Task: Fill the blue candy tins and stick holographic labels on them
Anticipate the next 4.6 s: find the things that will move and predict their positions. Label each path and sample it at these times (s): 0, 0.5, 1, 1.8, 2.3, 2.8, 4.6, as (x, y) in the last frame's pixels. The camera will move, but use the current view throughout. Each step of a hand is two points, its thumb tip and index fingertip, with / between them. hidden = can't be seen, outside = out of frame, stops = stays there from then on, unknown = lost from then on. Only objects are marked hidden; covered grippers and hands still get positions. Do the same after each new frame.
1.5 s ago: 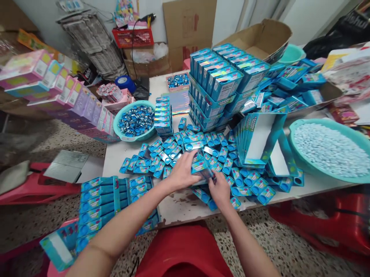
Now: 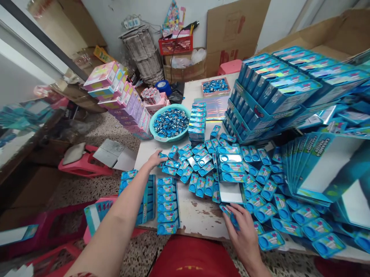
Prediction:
blue cardboard display tray: (231, 177) (231, 177) (231, 177) (231, 177) (231, 177) (230, 177) (160, 201)
bunch of blue candy tins: (161, 158) (155, 154) (191, 163) (192, 165) (194, 170) (237, 189) hidden
left hand: (167, 158)/(162, 150) (162, 156)/(155, 147) (195, 164)/(193, 151) (182, 169)/(192, 164) (189, 173)/(198, 158) (235, 196)/(241, 174) (187, 194)/(185, 176)
right hand: (226, 215)/(226, 206) (197, 201)/(196, 190) (191, 176)/(198, 161) (201, 170)/(199, 159) (208, 182)/(206, 168) (246, 200)/(243, 186) (295, 183)/(320, 178)

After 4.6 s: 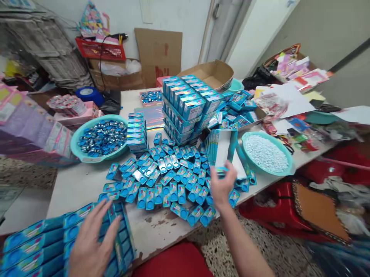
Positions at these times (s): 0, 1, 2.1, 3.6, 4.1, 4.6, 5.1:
blue cardboard display tray: (224, 150) (251, 149) (184, 169) (186, 172) stops
bunch of blue candy tins: hidden hidden (144, 210) (178, 153) stops
bunch of blue candy tins: hidden hidden hidden (201, 219) (193, 223) (198, 199) (183, 169)
left hand: (125, 221)/(122, 200) (197, 170)/(197, 161) (149, 214)/(137, 201) (179, 217)/(182, 216) (178, 223)/(181, 221) (163, 227)/(164, 216) (163, 229)/(163, 217)
right hand: (209, 170)/(219, 161) (240, 158)/(240, 160) (193, 179)/(193, 172) (211, 219)/(204, 217) (198, 221)/(188, 216) (205, 203)/(200, 187) (189, 176)/(180, 164)

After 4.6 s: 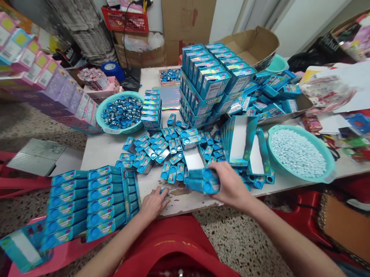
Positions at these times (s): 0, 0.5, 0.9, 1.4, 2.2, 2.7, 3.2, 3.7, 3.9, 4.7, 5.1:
bunch of blue candy tins: (202, 181) (192, 151) (192, 150) (195, 149) (195, 149) (195, 149) (195, 149) (195, 149) hidden hidden hidden
bunch of blue candy tins: hidden hidden hidden (175, 175) (165, 173) (168, 175) (171, 178) (205, 167) (208, 164) hidden hidden
left hand: (166, 199)/(168, 190) (166, 200)/(168, 191) (166, 204)/(169, 188) (159, 201)/(168, 199) (163, 171)/(155, 165) (161, 169)/(153, 162) (163, 176)/(156, 164) (200, 175)/(201, 150) (205, 169)/(211, 151) (221, 168)/(223, 149) (186, 139)/(180, 135)
right hand: (209, 186)/(206, 170) (197, 159)/(190, 145) (198, 156)/(191, 139) (203, 173)/(207, 164) (172, 179)/(168, 172) (178, 183)/(173, 175) (175, 182)/(172, 176) (198, 172)/(212, 162) (200, 172)/(210, 163) (200, 176)/(210, 163) (194, 171)/(216, 153)

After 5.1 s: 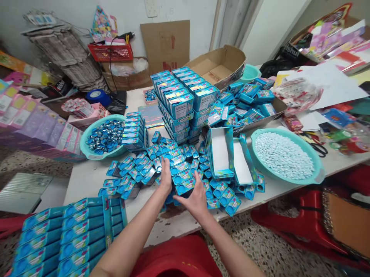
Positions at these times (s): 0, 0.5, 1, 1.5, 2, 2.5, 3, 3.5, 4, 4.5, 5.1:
blue cardboard display tray: (179, 171) (189, 164) (194, 160) (195, 167) stops
blue cardboard display tray: (221, 152) (221, 152) (221, 152) (223, 151) (194, 165) (165, 179) (169, 172) (169, 172) (169, 172) (169, 173) (169, 179)
bunch of blue candy tins: hidden hidden hidden hidden hidden hidden (130, 187) (147, 218) (154, 227) (151, 221) (163, 158)
left hand: (166, 159)/(162, 154) (193, 164)/(177, 151) (207, 167)/(197, 150) (218, 164)/(215, 149) (196, 161)/(195, 148) (133, 194)/(126, 178) (138, 194)/(130, 181) (143, 222)/(149, 202) (150, 243)/(159, 214) (151, 234)/(146, 202) (169, 171)/(171, 147)
right hand: (178, 192)/(197, 169) (190, 186)/(207, 169) (202, 186)/(212, 168) (234, 153)/(235, 153) unknown

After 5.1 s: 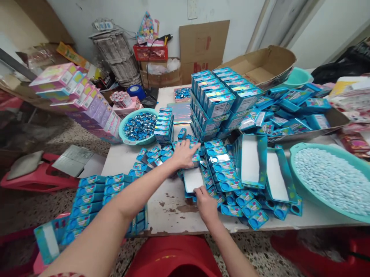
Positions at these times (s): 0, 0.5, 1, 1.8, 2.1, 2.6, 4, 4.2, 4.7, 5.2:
bunch of blue candy tins: hidden (141, 163) (138, 164) (166, 201) (168, 205) (172, 209) (164, 215) (162, 215) (167, 210) (166, 205)
left hand: (195, 166)/(200, 144) (143, 157)/(143, 149) (136, 156)/(137, 149) (150, 203)/(148, 186) (157, 203)/(154, 191) (157, 219)/(165, 214) (156, 221)/(165, 207) (156, 225)/(165, 213) (164, 225)/(175, 201) (169, 214)/(168, 189)
right hand: (201, 194)/(196, 192) (189, 207)/(187, 200) (145, 179)/(140, 165) (172, 211)/(178, 198) (172, 213)/(180, 198) (178, 217)/(178, 198) (172, 204)/(166, 203) (175, 199)/(170, 195) (177, 204)/(171, 190) (193, 192)/(207, 179)

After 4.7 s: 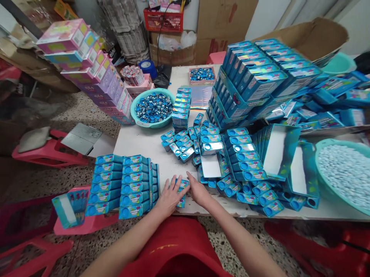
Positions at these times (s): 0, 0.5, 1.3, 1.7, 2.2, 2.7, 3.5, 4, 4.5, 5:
blue cardboard display tray: (302, 168) (302, 168) (302, 168) (302, 168) (302, 168) (299, 164) (359, 234) (178, 175) (187, 194) (188, 196)
bunch of blue candy tins: (182, 192) (183, 188) (220, 162) (225, 161) hidden hidden hidden hidden hidden hidden
left hand: (178, 206)/(190, 185) (186, 196)/(185, 173) (215, 170)/(229, 147) (222, 169)/(234, 146) (237, 166)/(237, 144) (233, 164)/(232, 146) outside/(324, 162) (174, 151)/(180, 149) (179, 179)/(169, 168) (189, 158)/(188, 141)
right hand: (192, 187)/(185, 174) (212, 178)/(226, 166) (209, 173)/(225, 166) (207, 174)/(226, 166) (215, 182)/(231, 172) (313, 174)/(316, 179) unknown

